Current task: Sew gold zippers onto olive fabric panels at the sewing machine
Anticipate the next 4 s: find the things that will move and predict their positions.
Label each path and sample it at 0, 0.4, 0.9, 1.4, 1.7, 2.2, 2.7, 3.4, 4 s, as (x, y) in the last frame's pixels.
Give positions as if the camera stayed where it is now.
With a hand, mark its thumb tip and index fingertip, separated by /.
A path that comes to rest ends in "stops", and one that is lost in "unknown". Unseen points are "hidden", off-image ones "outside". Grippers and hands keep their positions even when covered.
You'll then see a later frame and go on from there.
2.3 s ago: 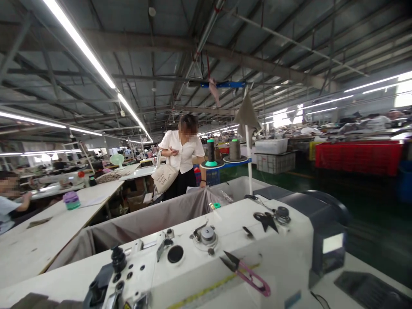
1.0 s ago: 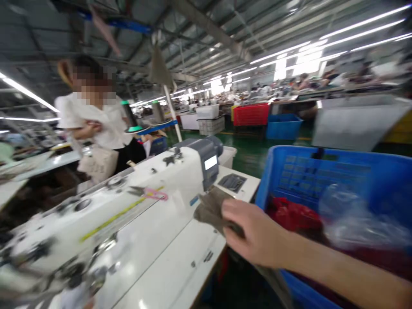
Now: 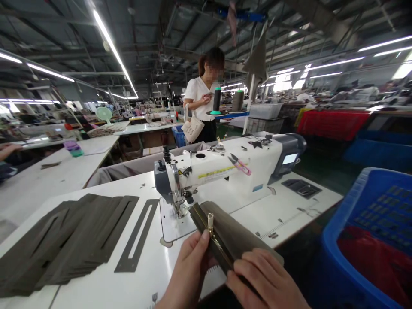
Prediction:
olive fabric panel with gold zipper: (233, 240) (218, 250) (220, 246) (224, 241) (218, 252) (214, 239) (212, 237) (208, 234) (211, 237)
slotted olive zipper facing strip: (138, 234) (138, 234) (138, 234) (138, 234) (138, 234) (138, 234) (134, 223) (140, 271) (148, 259)
left hand: (213, 231)/(221, 235) (186, 250)/(194, 235) unknown
right hand: (241, 282)/(231, 284) (235, 241)/(235, 232) unknown

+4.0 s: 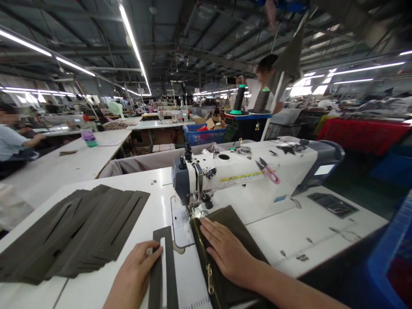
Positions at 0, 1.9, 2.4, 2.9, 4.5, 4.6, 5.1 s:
olive fabric panel with gold zipper: (229, 249) (235, 234) (232, 236) (225, 225) (229, 223) stops
slotted olive zipper facing strip: (164, 270) (204, 244) (205, 252) (201, 237) (202, 234) (202, 235) (202, 232)
left hand: (147, 264)/(163, 252) (194, 247)/(199, 234) (193, 246)/(198, 238) (190, 230)/(197, 223) (190, 233)/(195, 223) (191, 230)/(196, 222) (191, 228)/(196, 222)
right hand: (211, 249)/(199, 230) (207, 247)/(201, 227) (212, 255)/(196, 234) (206, 239)/(193, 220) (201, 231)/(197, 216) (201, 235)/(196, 219) (206, 236)/(195, 220)

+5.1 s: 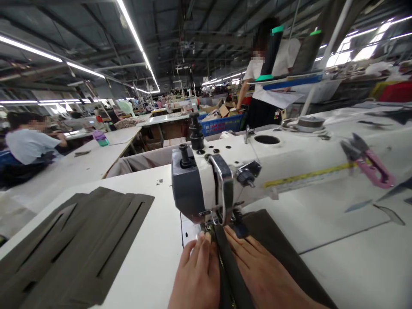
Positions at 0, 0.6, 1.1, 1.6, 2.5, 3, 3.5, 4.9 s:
olive fabric panel with gold zipper: (270, 249) (268, 253) (267, 254) (262, 266) (273, 284) (276, 273) (268, 251) (252, 224)
slotted olive zipper facing strip: (229, 270) (230, 285) (231, 291) (219, 281) (229, 291) (230, 283) (225, 264) (217, 245)
left hand: (208, 261)/(215, 245) (211, 252)/(216, 247) (209, 262)/(217, 252) (207, 292)/(219, 269) (213, 288)/(218, 269) (216, 288)/(222, 272) (214, 259)/(217, 249) (190, 258)/(202, 258)
right hand: (234, 271)/(214, 243) (230, 270)/(211, 242) (233, 279)/(213, 259) unknown

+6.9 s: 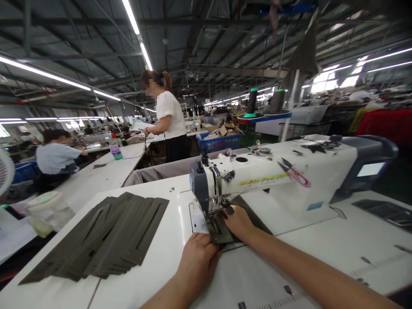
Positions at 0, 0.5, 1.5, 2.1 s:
left hand: (219, 252)/(219, 255) (216, 249)/(222, 247) (212, 225)/(215, 231) (209, 219)/(212, 225)

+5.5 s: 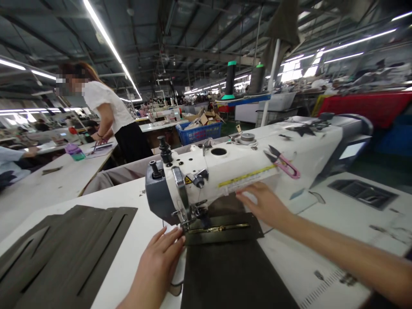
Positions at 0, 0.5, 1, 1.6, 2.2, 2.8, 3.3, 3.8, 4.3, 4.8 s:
olive fabric panel with gold zipper: (224, 257) (229, 266) (230, 251) (229, 253) (228, 253) (227, 246) (227, 249) (225, 256) (226, 255) (226, 252)
slotted olive zipper facing strip: (222, 229) (224, 216) (225, 215) (224, 213) (223, 212) (222, 212) (217, 214) (210, 220) stops
left hand: (179, 246)/(186, 239) (177, 236)/(184, 240) (185, 245)/(190, 239) (185, 239)/(190, 239) (186, 236)/(188, 239) (185, 235)/(187, 239) (184, 236)/(188, 237) (184, 237)/(188, 239) (183, 240)/(187, 242) (182, 242)/(188, 244)
right hand: (235, 208)/(232, 203) (201, 250)/(195, 243) (201, 241)/(191, 237) (201, 240)/(191, 241) (202, 236)/(191, 235) (199, 234)/(190, 237) (210, 205)/(212, 217) stops

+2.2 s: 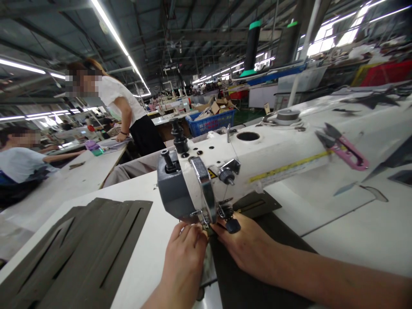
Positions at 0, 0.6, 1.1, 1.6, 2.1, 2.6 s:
slotted olive zipper facing strip: (248, 209) (247, 210) (242, 213) (234, 219) stops
right hand: (223, 235)/(210, 233) (220, 233)/(210, 236) (233, 202)/(236, 216) (231, 200)/(238, 218) stops

